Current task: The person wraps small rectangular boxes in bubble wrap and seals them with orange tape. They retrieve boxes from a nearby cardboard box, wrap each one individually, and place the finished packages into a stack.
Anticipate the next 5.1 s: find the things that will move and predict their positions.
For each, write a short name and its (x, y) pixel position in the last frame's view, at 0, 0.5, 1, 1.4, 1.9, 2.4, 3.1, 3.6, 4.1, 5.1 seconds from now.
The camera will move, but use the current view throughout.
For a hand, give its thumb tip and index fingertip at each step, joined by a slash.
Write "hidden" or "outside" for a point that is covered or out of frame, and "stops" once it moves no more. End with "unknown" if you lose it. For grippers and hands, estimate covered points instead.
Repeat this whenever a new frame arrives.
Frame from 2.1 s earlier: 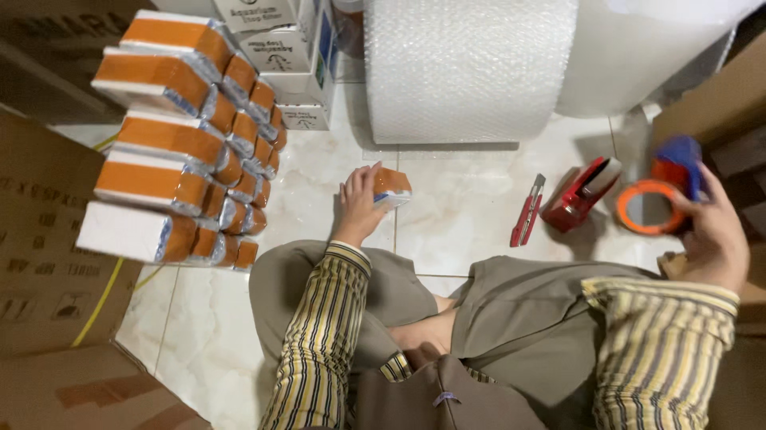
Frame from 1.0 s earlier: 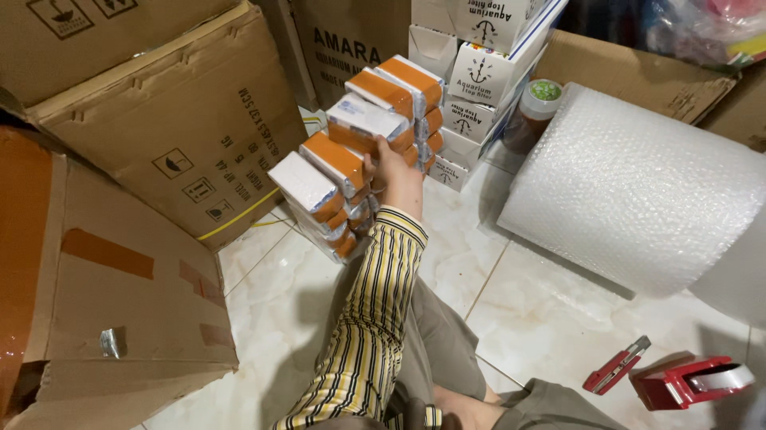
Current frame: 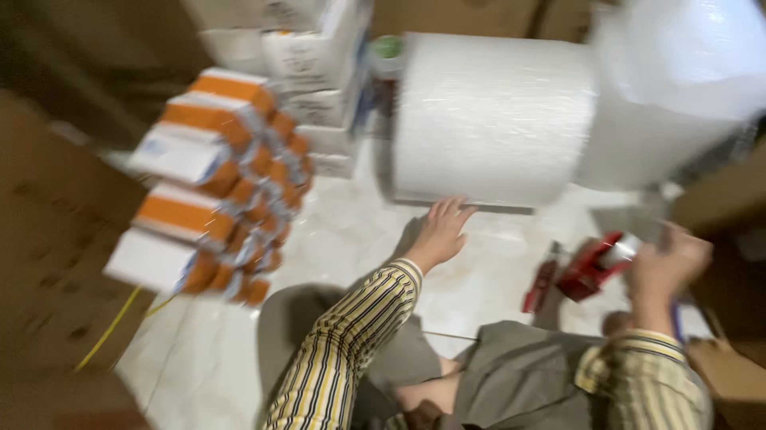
red utility knife: (541, 281) (543, 288) (594, 256) (467, 289) (486, 208) (549, 285) (556, 282) (549, 287) stops
large bubble wrap roll: (493, 119) (493, 119) (494, 154) (490, 199) (504, 97) (496, 112) stops
small white and blue box: hidden hidden hidden hidden hidden hidden outside outside outside (447, 258)
left hand: (461, 236)/(474, 213) (488, 237)/(477, 224) (489, 277)/(478, 259) (473, 319)/(474, 296) (486, 332)/(468, 302) (425, 283)/(389, 283) (427, 284)/(385, 274) unknown
right hand: (644, 240)/(643, 241) (539, 298)/(535, 266) (573, 269)/(594, 265) (472, 308)/(455, 291) (493, 231)/(478, 204) (534, 290)/(541, 259) (541, 282)/(543, 284) outside outside (443, 278)/(459, 259)

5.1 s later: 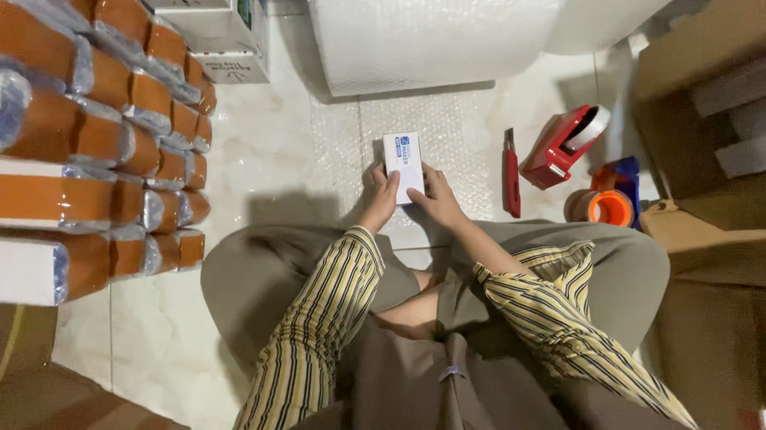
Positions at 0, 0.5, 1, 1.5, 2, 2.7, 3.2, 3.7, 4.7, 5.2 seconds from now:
red utility knife: (511, 174) (511, 174) (511, 174) (508, 148) (341, 113) (514, 106) (499, 151) (500, 163) stops
small white and blue box: (403, 167) (406, 166) (408, 167) (413, 170) (413, 170) (413, 170) (413, 170) (413, 170) (423, 169) (422, 191)
bubble wrap sheet: hidden hidden hidden hidden hidden (402, 172) (415, 174) (416, 183) (413, 182) (415, 167)
left hand: (400, 176)/(388, 169) (403, 177)/(394, 169) (397, 175)/(387, 167) (357, 155)/(344, 138) (358, 154)/(329, 134) (359, 159)/(328, 137) (351, 159)/(324, 142) (361, 176)/(364, 178) (420, 266)/(432, 231) (430, 246)/(429, 241)
right hand: (402, 192)/(416, 164) (408, 197)/(421, 166) (423, 184)/(436, 161) (504, 175)/(514, 153) (375, 123)/(337, 116) (538, 115)/(505, 116) (504, 179)/(506, 149) (459, 196)/(462, 178) (436, 198)/(420, 154) (419, 210)/(419, 194)

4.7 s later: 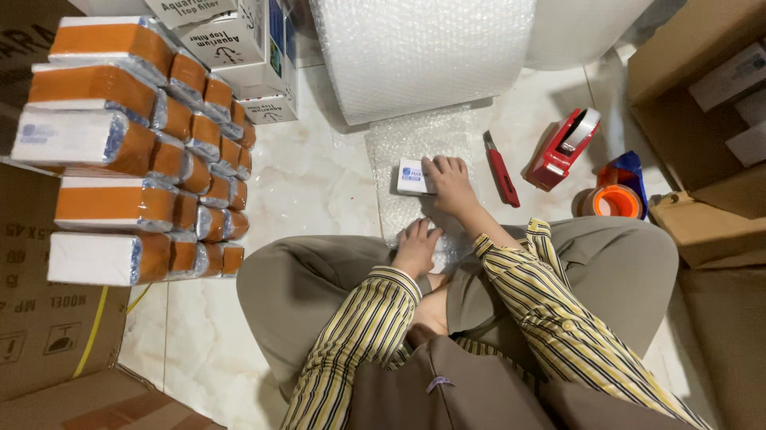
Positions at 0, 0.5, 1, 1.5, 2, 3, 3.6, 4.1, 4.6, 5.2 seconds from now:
small white and blue box: (425, 177) (425, 197) (424, 195) (425, 190) stops
bubble wrap sheet: (419, 191) (420, 179) (422, 177) (425, 176) (427, 157) (427, 157) (425, 175) (420, 188) stops
left hand: (431, 270)/(440, 236) (440, 252)/(440, 247) (442, 252)/(440, 252) (435, 243)/(433, 250) (421, 189)/(420, 188) (428, 176)/(428, 178) (434, 249)/(436, 234) (433, 267)/(441, 252) (433, 263)/(442, 251) (432, 261)/(438, 253)
right hand: (439, 202)/(420, 163) (424, 215)/(422, 198) (428, 227)/(420, 192) (438, 222)/(428, 189) (444, 185)/(440, 179) (422, 206)/(426, 187) (433, 205)/(422, 170) (430, 211)/(414, 179) stops

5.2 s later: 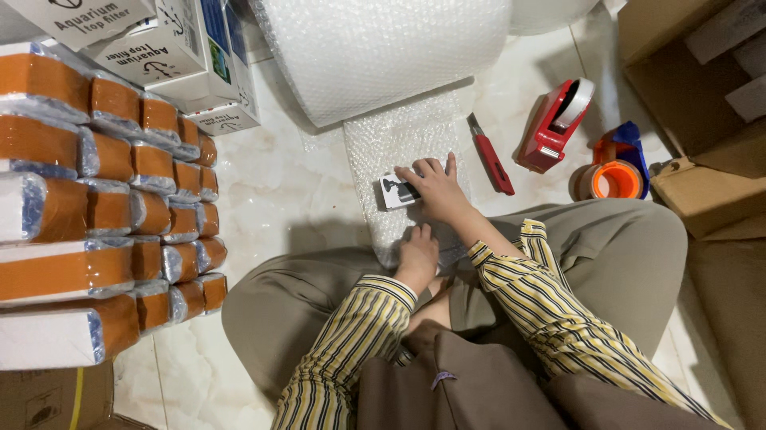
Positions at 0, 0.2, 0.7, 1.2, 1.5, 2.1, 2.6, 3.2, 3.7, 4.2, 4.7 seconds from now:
small white and blue box: (410, 189) (410, 188) (415, 185) (412, 200) (404, 199) (410, 215) (416, 237) (422, 245) (417, 228) (404, 206) (401, 206)
bubble wrap sheet: (405, 183) (404, 169) (406, 155) (404, 169) (407, 170) (410, 192) (415, 216) (421, 226) (422, 215) (412, 198) (411, 195)
left hand: (428, 261)/(433, 251) (424, 234)/(422, 235) (408, 179)/(407, 180) (410, 188)/(408, 189) (408, 181)/(408, 184) (405, 193)/(414, 175) (405, 226)/(416, 202) (403, 228)/(417, 189) (410, 192)/(405, 195) (398, 178)/(390, 176) (398, 181)/(391, 180)
right hand: (421, 217)/(401, 179) (431, 217)/(406, 184) (426, 178)/(428, 177) (423, 189)/(424, 181) (420, 228)/(411, 192) (423, 228)/(408, 200) (428, 245)/(415, 223) (435, 253)/(410, 231) (424, 228)/(408, 214) (410, 215)/(391, 202) (409, 214)/(389, 204)

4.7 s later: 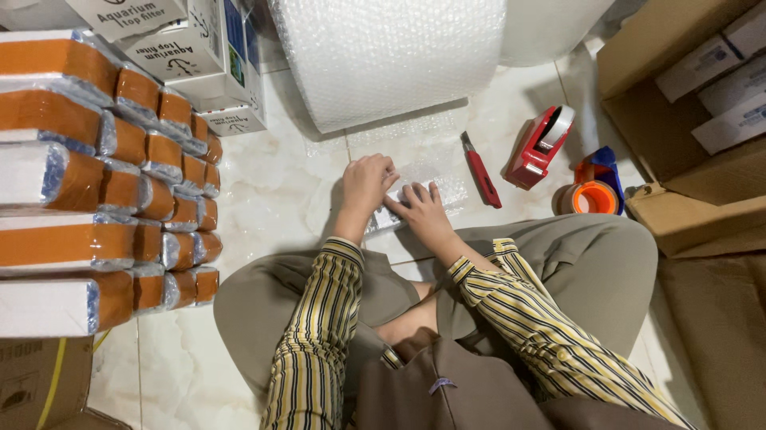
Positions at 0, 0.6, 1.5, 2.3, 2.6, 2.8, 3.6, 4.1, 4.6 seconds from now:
small white and blue box: (400, 209) (399, 209) (402, 206) (400, 193) (399, 189) (401, 188) (399, 192) stops
bubble wrap sheet: (409, 199) (406, 199) (402, 206) (400, 190) (399, 188) (401, 188) (399, 192) stops
left hand: (398, 184)/(392, 183) (401, 196)/(396, 194) (402, 221)/(407, 205) (393, 199)/(403, 186) (395, 201)/(403, 189) (393, 204)/(403, 195) (391, 203)/(402, 197) (391, 201)/(399, 203) (397, 201)/(399, 194)
right hand: (406, 218)/(387, 208) (411, 222)/(398, 203) (414, 213)/(415, 213) (406, 193)/(404, 192) (421, 193)/(421, 184) (547, 157)/(549, 155) (508, 181)/(508, 181) (396, 189)/(418, 183) (402, 200)/(417, 201)

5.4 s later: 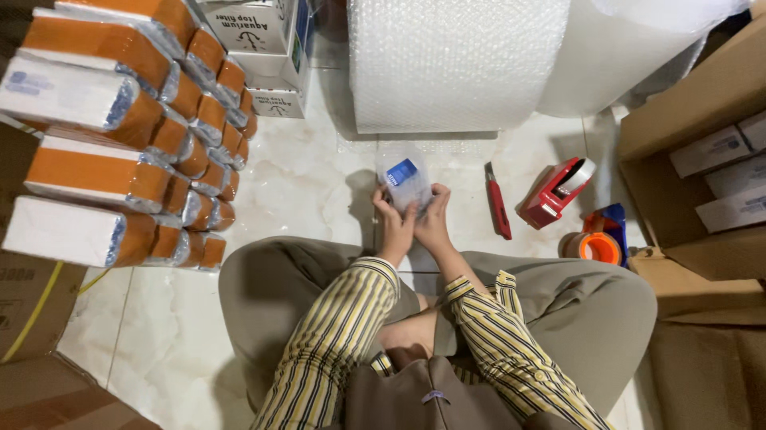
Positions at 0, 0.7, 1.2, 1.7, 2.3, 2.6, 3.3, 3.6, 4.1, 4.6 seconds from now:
small white and blue box: (406, 185) (420, 188) (421, 188) (423, 192) (427, 205) stops
bubble wrap sheet: (406, 185) (420, 188) (421, 188) (423, 192) (427, 205) stops
left hand: (418, 210)/(386, 195) (419, 212)/(398, 194) (424, 204)/(415, 193) (427, 188)/(417, 192) (430, 203)/(429, 186) (425, 201)/(426, 204) (428, 213)/(438, 209) (426, 215)/(434, 212) (431, 217)/(437, 213) (428, 221)/(426, 222)
right hand: (404, 218)/(428, 189) (448, 200)/(444, 186) (430, 201)/(430, 182) (432, 186)/(433, 186) (430, 201)/(429, 181) (434, 204)/(438, 198) (559, 199)/(563, 199) (563, 198)/(563, 204) (513, 206)/(515, 204) (426, 204)/(436, 220)

